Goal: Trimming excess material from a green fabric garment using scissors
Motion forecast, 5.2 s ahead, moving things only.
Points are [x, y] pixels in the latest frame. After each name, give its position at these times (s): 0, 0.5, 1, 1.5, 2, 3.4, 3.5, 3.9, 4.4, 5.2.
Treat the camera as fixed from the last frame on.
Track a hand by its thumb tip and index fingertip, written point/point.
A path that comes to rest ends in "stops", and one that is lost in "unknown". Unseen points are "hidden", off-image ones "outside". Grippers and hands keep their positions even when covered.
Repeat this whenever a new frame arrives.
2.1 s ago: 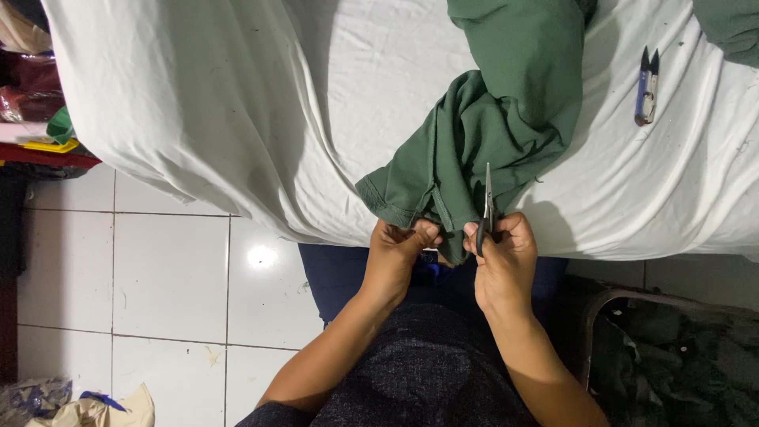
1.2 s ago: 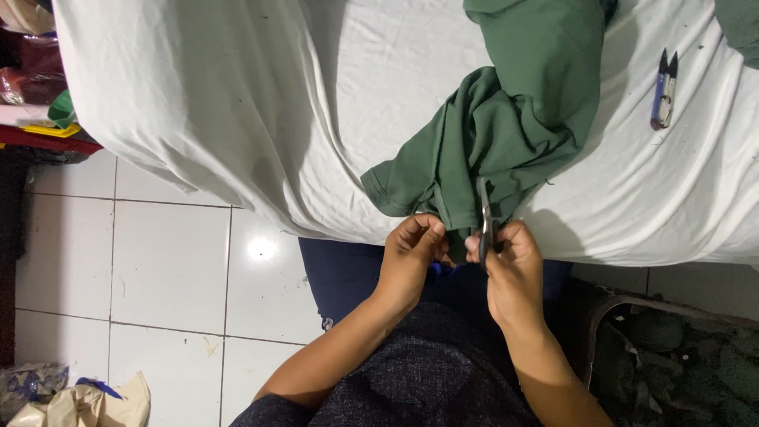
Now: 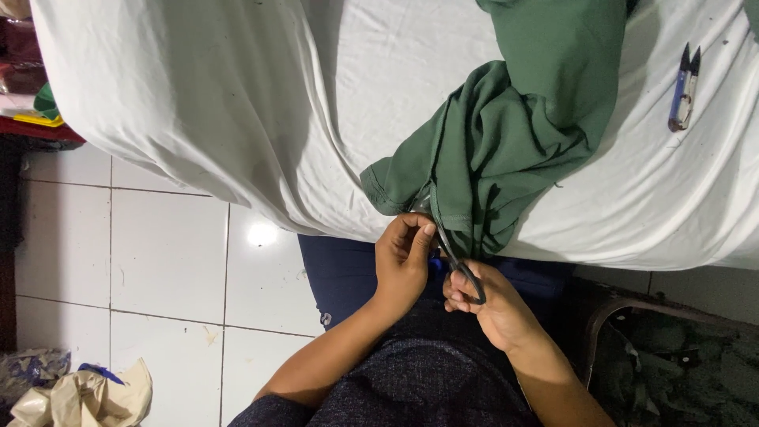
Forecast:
black-handled scissors: [451, 255] [449, 251] [452, 250] [488, 248] [462, 249] [488, 199] [484, 201] [468, 213] [436, 202] [448, 193]
left hand: [429, 225]/[432, 230] [425, 223]/[431, 227] [429, 226]/[433, 234] [428, 212]/[432, 214] [428, 218]/[424, 214] [403, 201]/[396, 184] [393, 198]/[389, 187] [397, 207]/[389, 193] [425, 221]/[411, 203] [424, 219]/[417, 199]
right hand: [452, 277]/[458, 287] [446, 269]/[454, 281] [447, 266]/[459, 281] [464, 268]/[478, 268] [455, 270]/[481, 255] [464, 212]/[491, 205] [463, 216]/[485, 208] [448, 230]/[482, 223] [429, 215]/[461, 197] [434, 211]/[466, 195]

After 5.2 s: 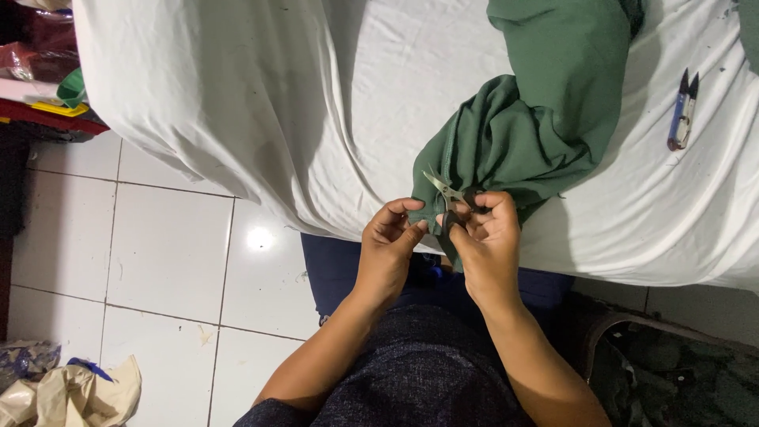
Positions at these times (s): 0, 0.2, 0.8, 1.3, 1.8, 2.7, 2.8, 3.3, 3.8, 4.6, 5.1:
black-handled scissors: [454, 199] [451, 203] [457, 216] [444, 263] [446, 261] [444, 256] [444, 255] [444, 255] [477, 237] [474, 222] [458, 212]
left hand: [429, 223]/[424, 204] [430, 218]/[426, 201] [423, 213]/[427, 215] [422, 218]/[425, 219] [422, 219]/[424, 218] [420, 217]/[424, 218] [420, 217]/[424, 220] [419, 216]/[423, 219] [417, 223]/[407, 217] [420, 232]/[413, 217] [429, 226]/[420, 211]
right hand: [440, 216]/[471, 203] [439, 221]/[471, 205] [441, 229]/[470, 220] [440, 287]/[445, 305] [443, 279]/[447, 295] [433, 269]/[441, 279] [431, 271]/[441, 282] [435, 273]/[445, 281] [459, 251]/[477, 257] [455, 228]/[490, 216] [449, 224]/[484, 208]

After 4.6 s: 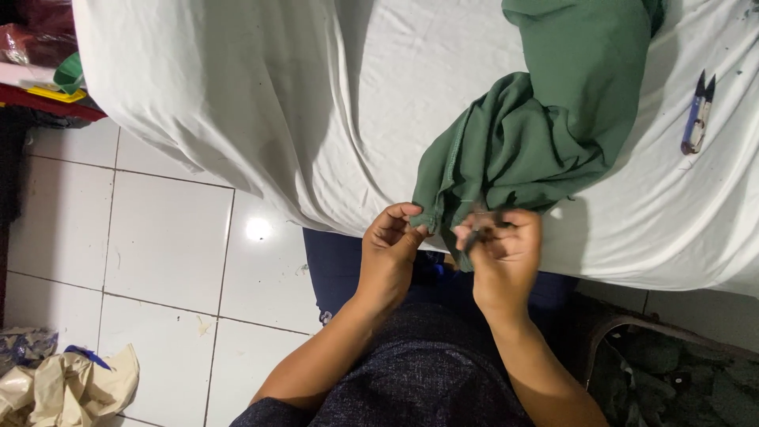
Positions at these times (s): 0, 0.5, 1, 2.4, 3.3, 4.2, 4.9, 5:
green fabric garment: [543, 122] [547, 115] [553, 104] stops
black-handled scissors: [480, 222] [464, 211] [483, 210] [471, 231] [468, 235] [477, 235] stops
left hand: [424, 230]/[417, 214] [433, 224]/[424, 209] [439, 210]/[428, 188] [449, 202]/[440, 184] stops
right hand: [460, 228]/[497, 216] [454, 223]/[491, 208] [466, 214]/[512, 206] [462, 254]/[499, 252] [466, 259]/[497, 254] [479, 250]/[510, 254] [478, 248]/[500, 261] [476, 260]/[501, 261]

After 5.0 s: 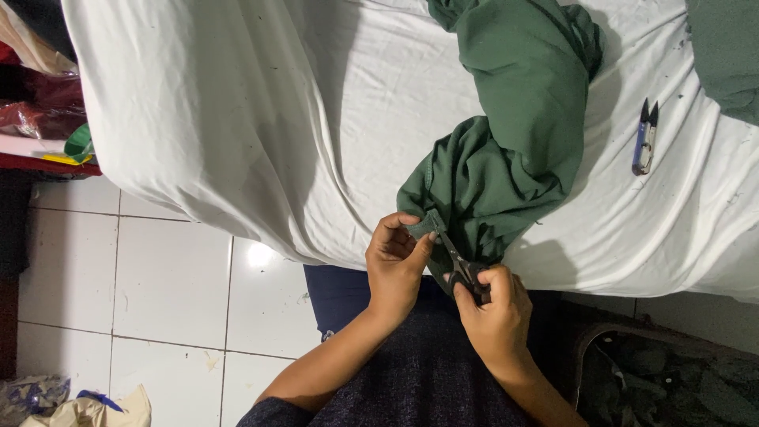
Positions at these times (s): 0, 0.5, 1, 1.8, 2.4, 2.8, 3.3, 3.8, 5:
black-handled scissors: [459, 263] [451, 279] [452, 269] [454, 259] [459, 259] [463, 263] [457, 261] [455, 260] [455, 274]
right hand: [461, 284]/[482, 283] [451, 296]/[450, 298] [459, 288]/[453, 298] [454, 281]/[482, 280] [461, 272]/[485, 278] [463, 275]/[484, 278] [443, 285]/[477, 280] [443, 280]/[475, 279] [460, 291]/[459, 304]

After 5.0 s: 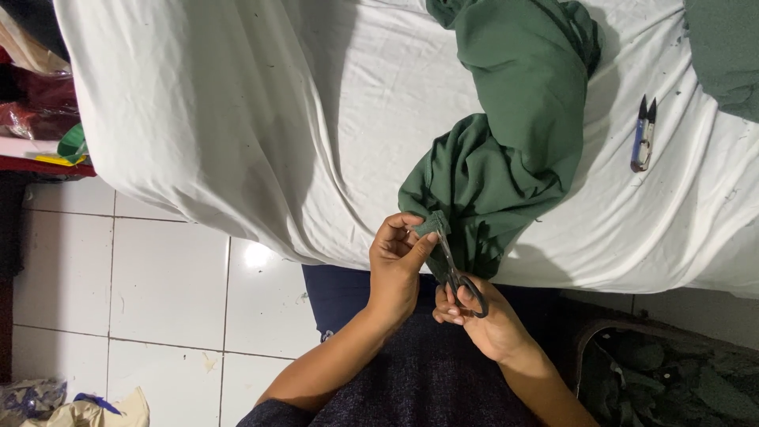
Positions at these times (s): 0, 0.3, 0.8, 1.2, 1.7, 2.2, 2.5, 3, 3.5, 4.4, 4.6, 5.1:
black-handled scissors: [454, 273] [453, 271] [481, 264] [468, 228] [465, 230] [472, 245] [463, 293] [466, 293] [464, 288] [493, 276] [499, 264] [472, 270]
left hand: [434, 235]/[420, 224] [434, 236]/[422, 224] [437, 237]/[431, 220] [442, 240]/[441, 228] [432, 236]/[438, 238] [441, 238]/[446, 240] [444, 241]/[446, 243] [447, 243]/[448, 243] [444, 245]/[445, 245] [440, 244]/[443, 249] [441, 245]/[441, 247] [443, 246]/[438, 234]
right hand: [459, 290]/[458, 303] [454, 289]/[445, 295] [476, 274]/[478, 276] [448, 241]/[470, 245] [442, 244]/[468, 246] [448, 255]/[465, 258] [456, 309]/[456, 318] [462, 307]/[470, 325] [469, 301]/[471, 322] [490, 296]/[484, 304] [486, 277]/[501, 278] [462, 292]/[490, 287]

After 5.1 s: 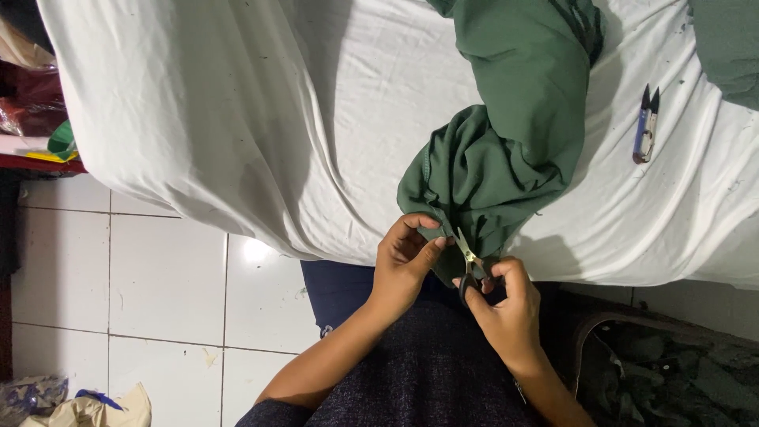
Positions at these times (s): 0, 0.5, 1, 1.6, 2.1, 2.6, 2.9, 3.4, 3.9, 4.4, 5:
black-handled scissors: [472, 263] [468, 264] [465, 279] [458, 281] [490, 257] [481, 230] [477, 222] [471, 213] [473, 211] [479, 218] [457, 247]
left hand: [442, 239]/[437, 227] [441, 238]/[435, 229] [440, 237]/[437, 227] [435, 234]/[438, 236] [432, 241]/[434, 246] [432, 248]/[430, 261] [436, 241]/[410, 226] [438, 252]/[409, 224] [420, 237]/[413, 220] [439, 242]/[410, 206] [441, 248]/[416, 217]
right hand: [461, 285]/[490, 280] [467, 286]/[492, 284] [461, 294]/[465, 298] [456, 296]/[454, 310] [470, 276]/[478, 269] [458, 240]/[481, 244] [454, 237]/[473, 241] [451, 228]/[470, 234] [447, 224]/[470, 228] [455, 230]/[483, 236] [457, 241]/[470, 260]

